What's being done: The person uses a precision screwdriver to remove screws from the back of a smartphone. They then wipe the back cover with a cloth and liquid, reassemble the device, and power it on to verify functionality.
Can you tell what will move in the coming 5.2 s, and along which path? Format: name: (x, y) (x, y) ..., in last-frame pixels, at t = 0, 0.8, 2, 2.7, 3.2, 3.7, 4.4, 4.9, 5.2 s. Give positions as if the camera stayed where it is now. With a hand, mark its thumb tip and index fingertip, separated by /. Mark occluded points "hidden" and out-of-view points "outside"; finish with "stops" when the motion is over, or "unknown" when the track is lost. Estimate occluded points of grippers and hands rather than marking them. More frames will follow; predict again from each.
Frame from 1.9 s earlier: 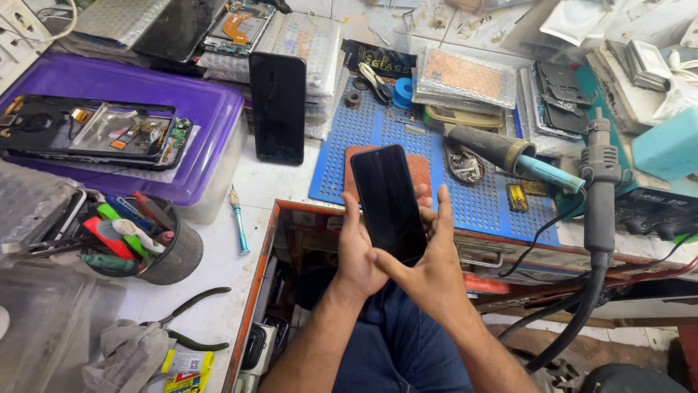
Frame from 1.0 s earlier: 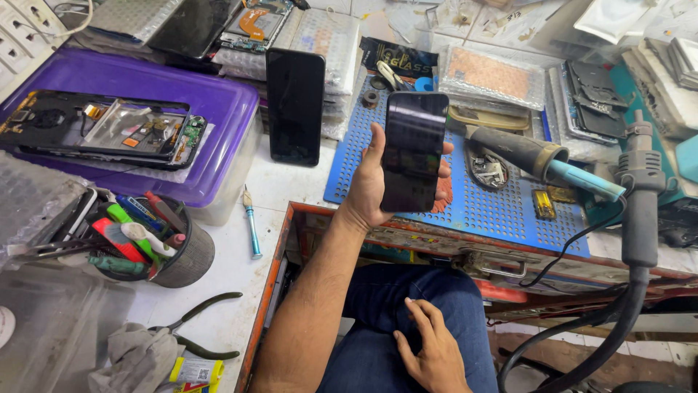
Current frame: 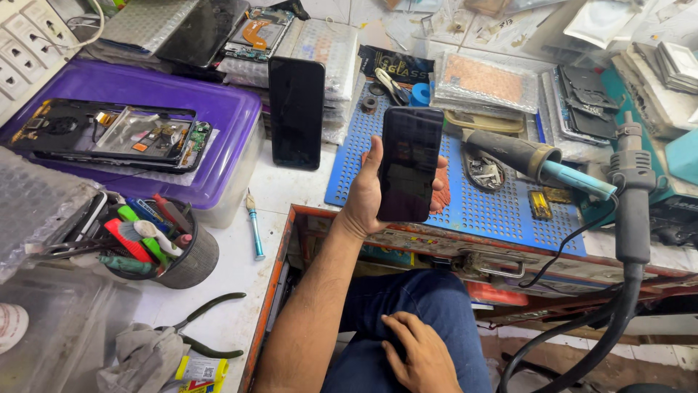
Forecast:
black Infinix smartphone: (410, 164) (408, 168) (408, 165) (413, 167) (405, 181) (404, 186) stops
left hand: (369, 135)/(440, 160) (368, 137)/(440, 165) (365, 136)/(440, 159) (386, 143)/(434, 153) (415, 148)/(410, 163) (374, 271)/(367, 249) (285, 356)/(256, 366) (260, 354)/(231, 355) (265, 356)/(242, 348)
right hand: (384, 347)/(384, 320) (370, 356)/(365, 330) unknown

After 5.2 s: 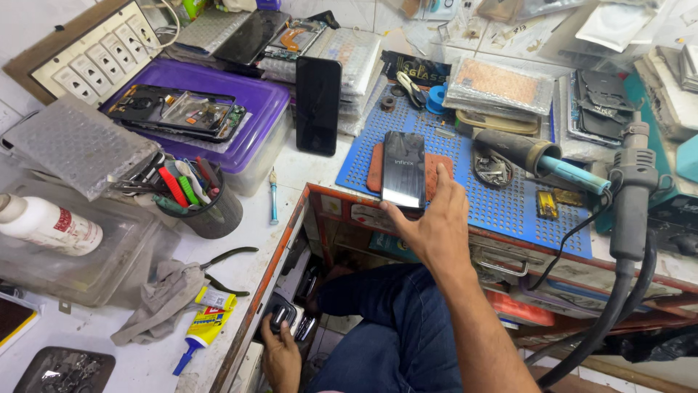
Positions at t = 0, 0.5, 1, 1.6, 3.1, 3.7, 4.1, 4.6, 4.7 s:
black Infinix smartphone: (404, 170) (401, 164) (416, 170) (497, 214) (381, 202) (378, 197) (373, 199) (345, 208) (346, 208)
black tape dispenser: (282, 316) (281, 315) (284, 314) (360, 324) (364, 167) stops
left hand: (285, 325)/(267, 317) (290, 319)/(268, 310) (302, 327)/(285, 311) (377, 369)/(368, 324) (367, 184)/(399, 180) (364, 178)/(392, 172) (364, 185)/(388, 180) (359, 205)/(357, 189) (360, 205)/(357, 190)
right hand: (385, 209)/(446, 166) (376, 198)/(445, 149) (395, 206)/(474, 161) (463, 258)/(573, 217) (423, 131)/(435, 145) (416, 129)/(439, 119) (411, 164)/(439, 156) (439, 228)/(445, 211) (434, 235)/(445, 216)

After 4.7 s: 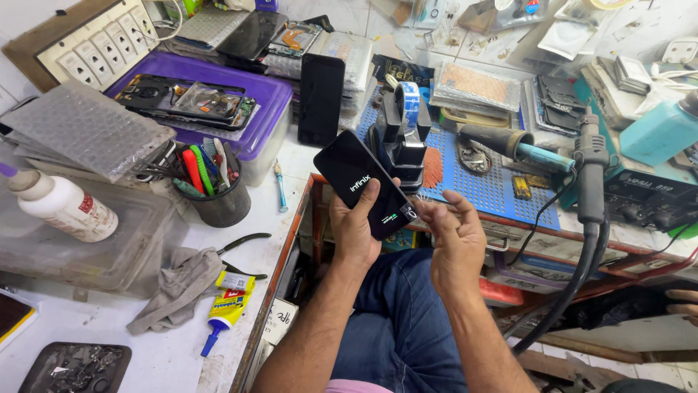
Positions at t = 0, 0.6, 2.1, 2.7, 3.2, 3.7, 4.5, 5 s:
black Infinix smartphone: (364, 184) (368, 197) (393, 188) (392, 188) (384, 190) (378, 195) (378, 200) (383, 205)
left hand: (376, 182)/(372, 170) (383, 196)/(368, 180) (386, 168)/(393, 163) (386, 168)/(392, 163) (381, 175)/(382, 168) (376, 180)/(367, 165) (385, 188)/(369, 174) (389, 193)/(375, 177)
right hand: (440, 210)/(448, 195) (415, 220)/(461, 201) (420, 128)/(425, 135) (414, 152)/(435, 144) (417, 157)/(438, 142) (435, 192)/(432, 168) (417, 194)/(416, 185) (412, 194)/(402, 203)

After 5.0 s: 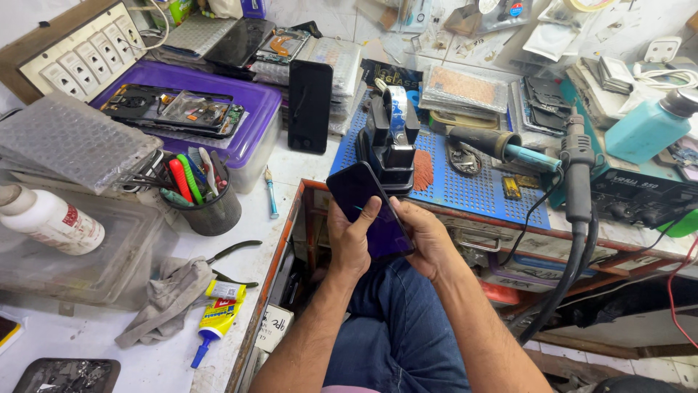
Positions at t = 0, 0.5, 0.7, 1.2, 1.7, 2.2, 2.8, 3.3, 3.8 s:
black Infinix smartphone: (371, 211) (383, 199) (389, 194) (387, 192) (382, 199) (381, 201) (386, 210) (385, 211) (381, 217)
left hand: (376, 199)/(363, 183) (381, 179)/(379, 169) (381, 169)/(385, 160) (380, 167)/(386, 161) (380, 176)/(374, 163) (377, 177)/(377, 167) (374, 175)/(380, 170) (378, 173)/(385, 175) (384, 176)/(382, 182)
right hand: (399, 199)/(390, 208) (414, 178)/(412, 180) (421, 130)/(423, 137) (410, 142)/(430, 133) (403, 155)/(428, 148) (412, 166)/(428, 146) (442, 180)/(429, 149) (423, 197)/(427, 157) (422, 187)/(433, 162)

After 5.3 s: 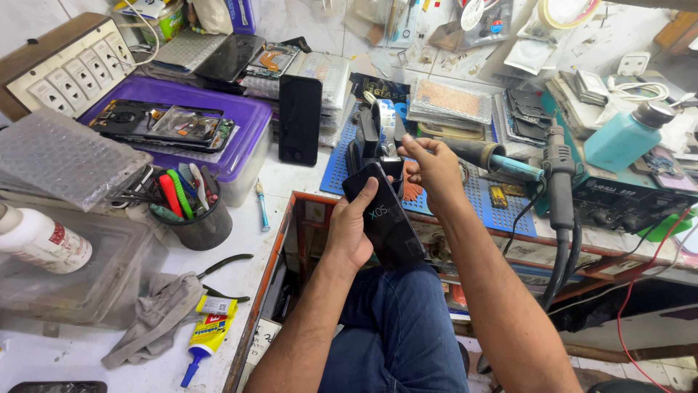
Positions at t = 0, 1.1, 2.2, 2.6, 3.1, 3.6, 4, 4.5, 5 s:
black Infinix smartphone: (384, 215) (375, 228) (348, 214) (347, 215) (344, 219) (346, 222) (352, 223) (371, 212) (378, 202)
left hand: (374, 182)/(381, 177) (371, 199)/(374, 192) (343, 208)/(316, 187) (347, 210)/(319, 191) (345, 215)/(317, 196) (344, 215)/(317, 195) (349, 216)/(324, 193) (365, 196)/(357, 181) (366, 177)/(372, 169)
right hand: (408, 140)/(413, 145) (396, 176)/(415, 162) (436, 220)/(448, 197) (408, 230)/(443, 201) (403, 231)/(452, 207) (414, 228)/(414, 212) (411, 221)/(404, 230) (428, 177)/(420, 178) (394, 142)/(414, 130)

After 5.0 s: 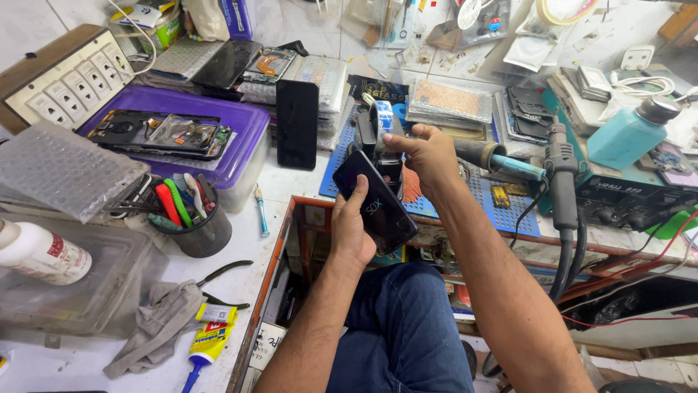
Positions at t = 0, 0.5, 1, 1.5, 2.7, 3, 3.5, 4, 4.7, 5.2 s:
black Infinix smartphone: (375, 201) (373, 213) (375, 219) (376, 221) (380, 239) (392, 245) (384, 211) (381, 210) (378, 210) (369, 219)
left hand: (362, 176)/(369, 168) (365, 188)/(369, 178) (370, 195)/(369, 184) (364, 193)/(370, 185) (374, 200)/(377, 200) (387, 206)/(392, 207) (368, 178)/(379, 174) (364, 179)/(374, 176) (365, 178)/(376, 176) (354, 188)/(366, 186)
right hand: (391, 139)/(411, 127) (391, 169)/(417, 159) (435, 186)/(432, 156) (407, 216)/(418, 161) (394, 185)/(393, 202) (393, 198)/(383, 201) (393, 142)/(403, 147) (394, 163)/(411, 161) (394, 164)/(418, 161) (406, 164)/(419, 155)

